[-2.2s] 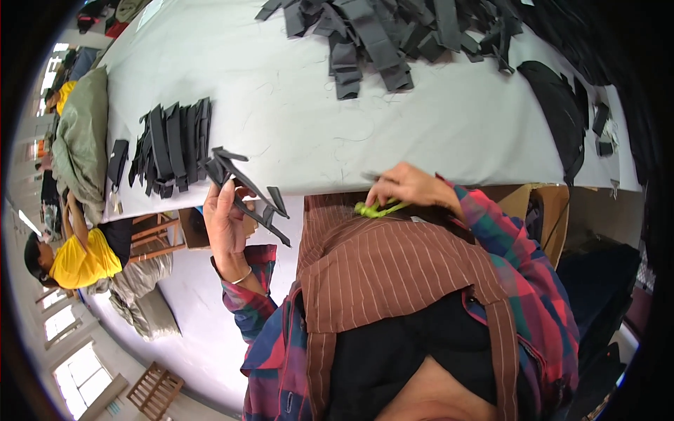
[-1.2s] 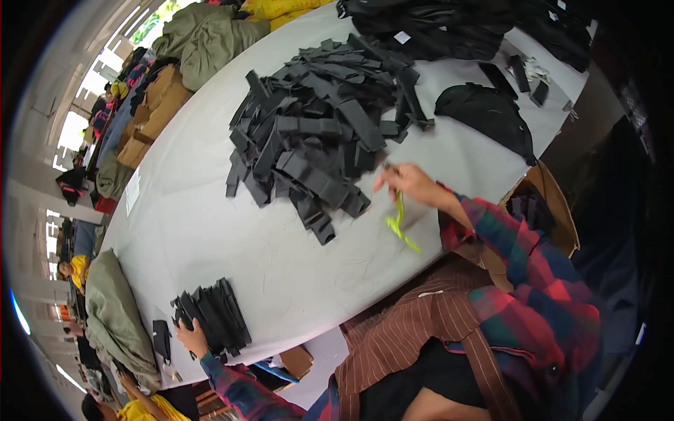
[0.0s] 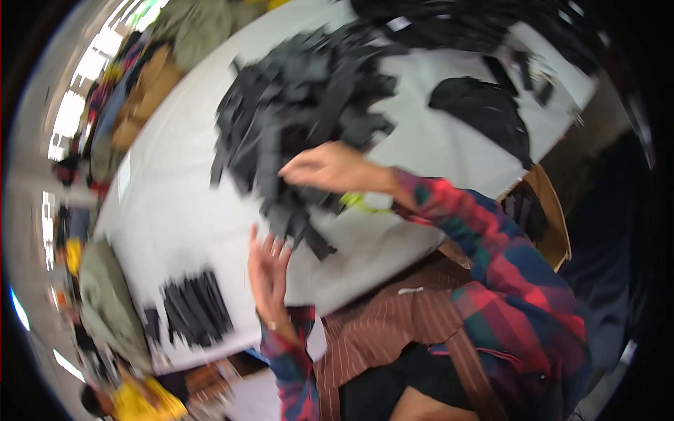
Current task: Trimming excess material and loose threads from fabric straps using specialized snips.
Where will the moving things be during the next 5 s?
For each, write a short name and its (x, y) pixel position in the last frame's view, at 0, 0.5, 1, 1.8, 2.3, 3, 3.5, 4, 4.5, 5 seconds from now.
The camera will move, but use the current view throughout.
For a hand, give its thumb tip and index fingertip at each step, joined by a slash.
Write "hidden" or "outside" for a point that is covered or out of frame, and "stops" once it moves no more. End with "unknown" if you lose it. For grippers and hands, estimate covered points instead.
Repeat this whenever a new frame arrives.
thread snips with yellow-green ribbon: hidden (352, 228) (354, 241) (319, 245) (295, 247) (293, 291) (303, 264) (308, 285) (303, 295) (297, 313)
dark gray fabric strap: (286, 216) (286, 216) (288, 256) (284, 284) (290, 304) (283, 318) (283, 304) (267, 307) stops
dark gray fabric strap: (336, 100) (267, 264) stops
left hand: (251, 247)/(253, 225) (282, 216)/(262, 229) (290, 244)/(287, 226) (287, 272)/(280, 266) (277, 288)/(285, 280) (260, 304)/(278, 291) (263, 297)/(271, 275) (251, 302)/(251, 281) (239, 308)/(244, 284) (243, 303)/(256, 290)
right hand: (291, 181)/(285, 174) (343, 233)/(333, 233) (344, 252)/(335, 248) (296, 219)/(283, 221) (302, 246)/(288, 241) (297, 295)/(288, 288) (303, 270)/(298, 265) (308, 289)/(305, 282) (302, 302)/(294, 295) (299, 316)/(294, 310)

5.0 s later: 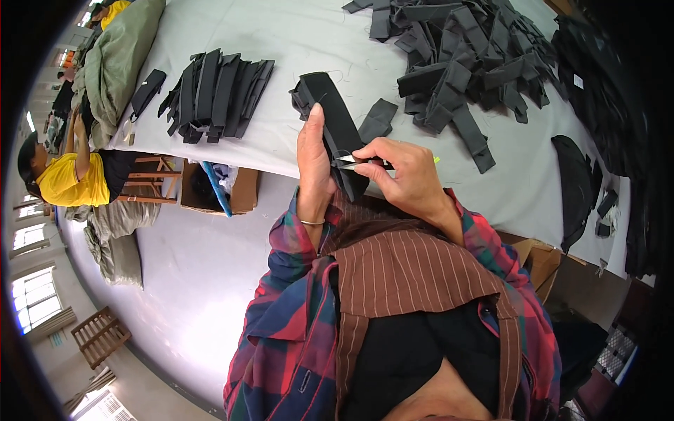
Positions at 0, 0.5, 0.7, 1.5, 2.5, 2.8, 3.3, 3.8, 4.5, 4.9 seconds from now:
thread snips with yellow-green ribbon: (363, 162) (368, 164) (370, 163) (382, 154) (431, 106) (422, 121) (390, 142) (379, 110) (379, 118) (384, 133)
dark gray fabric strap: (336, 133) (344, 138) (347, 139) (314, 126) (353, 115) (378, 112) (337, 99) (328, 96) (336, 101) (336, 107)
left hand: (311, 106)/(332, 108) (324, 106)/(342, 107) (331, 107)/(348, 107) (293, 95)/(319, 89) (316, 120)/(359, 104) (366, 135)/(348, 99) (357, 126)/(344, 111) (347, 119)/(336, 107) (351, 130)/(341, 108) (352, 130)/(335, 106)
right hand: (362, 167)/(363, 156) (362, 171)/(366, 158) (365, 169)/(368, 158) (377, 159)/(378, 149) (413, 113)/(413, 116) (400, 122)/(404, 129) (369, 144)/(374, 146) (373, 119)/(368, 99) (379, 127)/(371, 109) (373, 158)/(370, 115)

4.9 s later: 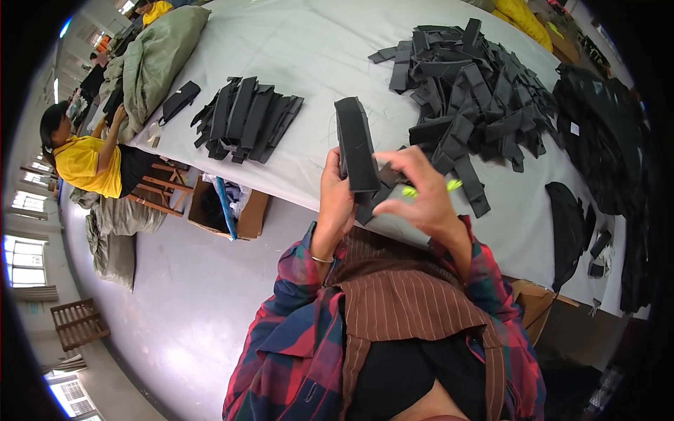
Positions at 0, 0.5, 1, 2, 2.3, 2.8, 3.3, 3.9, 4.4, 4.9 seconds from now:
thread snips with yellow-green ribbon: (396, 172) (431, 146) (437, 152) (431, 176) (411, 177) (410, 184) (411, 192) (430, 171) (431, 160) (429, 173)
dark gray fabric strap: (357, 146) (391, 175) (390, 173) (376, 166) (380, 171) (381, 181) (382, 187) (378, 172) (382, 169) (379, 163)
left hand: (368, 168)/(355, 146) (384, 201)/(388, 185) (383, 186)/(385, 179) (366, 169)/(366, 169) (372, 171)/(374, 168) (374, 181)/(376, 178) (378, 184)/(383, 181) (372, 191)/(368, 176) (373, 189)/(375, 177) (361, 180)/(363, 170)
right hand: (384, 193)/(386, 155) (411, 152)/(410, 158) (419, 147)/(421, 142) (420, 179)/(416, 165) (406, 182)/(411, 174) (409, 192)/(409, 181) (409, 196)/(411, 187) (436, 167)/(425, 165) (432, 162)/(433, 153) (421, 175)/(420, 164)

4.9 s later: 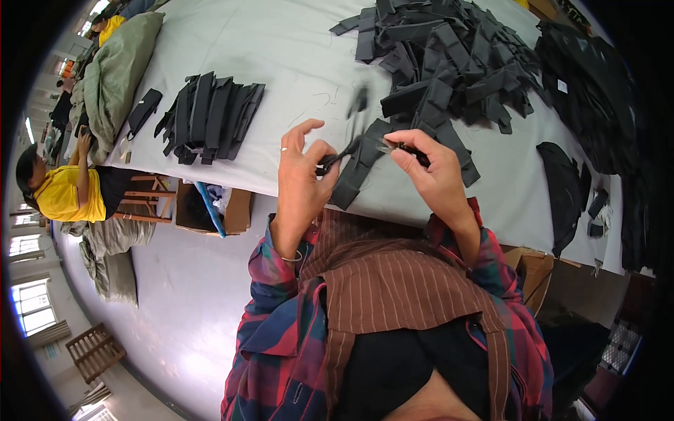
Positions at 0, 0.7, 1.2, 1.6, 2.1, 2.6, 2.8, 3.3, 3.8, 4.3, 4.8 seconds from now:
thread snips with yellow-green ribbon: (404, 149) (375, 161) (377, 163) (383, 168) (383, 156) (380, 152) (377, 157) (381, 152) (384, 147) (385, 167) (380, 176)
dark gray fabric strap: (349, 144) (352, 126) (370, 143) (372, 150) (375, 142) (370, 158) (370, 154) (370, 153) (368, 165) (373, 153) (371, 156)
left hand: (332, 166)/(331, 155) (334, 171)/(329, 169) (334, 175)/(333, 171) (338, 175)/(337, 173) (340, 176)/(339, 174) (346, 179)/(345, 177) (344, 178)/(344, 176) (342, 177)/(339, 175) (345, 180)/(344, 179) (340, 178)/(337, 175) (347, 175)/(336, 176)
right hand: (396, 153)/(394, 140) (372, 168)/(374, 154) (377, 166)/(380, 155) (380, 173)/(383, 161) (378, 163)/(382, 152) (377, 156)/(384, 150) (377, 158)/(383, 151) unknown

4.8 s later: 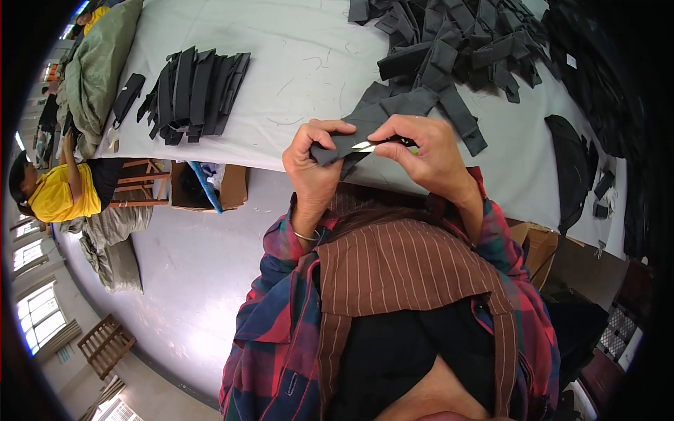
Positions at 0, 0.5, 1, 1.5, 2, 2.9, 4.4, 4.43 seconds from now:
thread snips with yellow-green ribbon: (379, 144) (372, 157) (404, 120) (389, 145) stops
dark gray fabric strap: (369, 122) (376, 122) (376, 129) (372, 113) (362, 107) (355, 102) (354, 114) (354, 115)
left hand: (343, 144)/(331, 146) (363, 150)/(342, 147) (364, 153)/(342, 150) (354, 151)/(334, 145) (344, 152)/(325, 155) (348, 154)/(326, 159) (348, 151)/(334, 168) (348, 152)/(334, 170)
right hand: (381, 148)/(381, 136) (373, 154)/(366, 144) (385, 120)/(390, 123) (384, 152)/(380, 132) (381, 152)/(366, 141) (383, 156)/(380, 138) (383, 155)/(390, 141) (384, 154)/(390, 140)

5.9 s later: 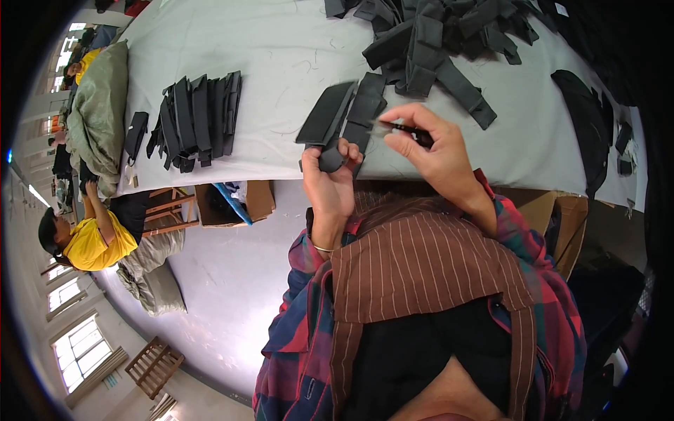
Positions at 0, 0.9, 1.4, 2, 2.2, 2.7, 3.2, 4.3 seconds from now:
thread snips with yellow-green ribbon: (405, 131) (392, 146) (416, 119) (390, 138) (406, 126) (404, 122) (424, 102) (408, 155)
dark gray fabric strap: (327, 122) (349, 124) (364, 133) (365, 138) (358, 124) (361, 121) (352, 117) (355, 120)
left hand: (313, 146)/(330, 140) (362, 150)/(364, 139) (365, 148)/(374, 140) (367, 153)/(368, 140) (362, 158)/(362, 141) (365, 160)/(363, 142) (362, 163)/(363, 147) (354, 147)/(365, 130)
right hand: (388, 141)/(388, 121) (385, 155)/(378, 136) (391, 124)/(390, 116) (383, 138)/(375, 129) (388, 133)/(378, 117) (390, 124)/(392, 132) (409, 107)/(406, 92) (398, 158)/(390, 147)

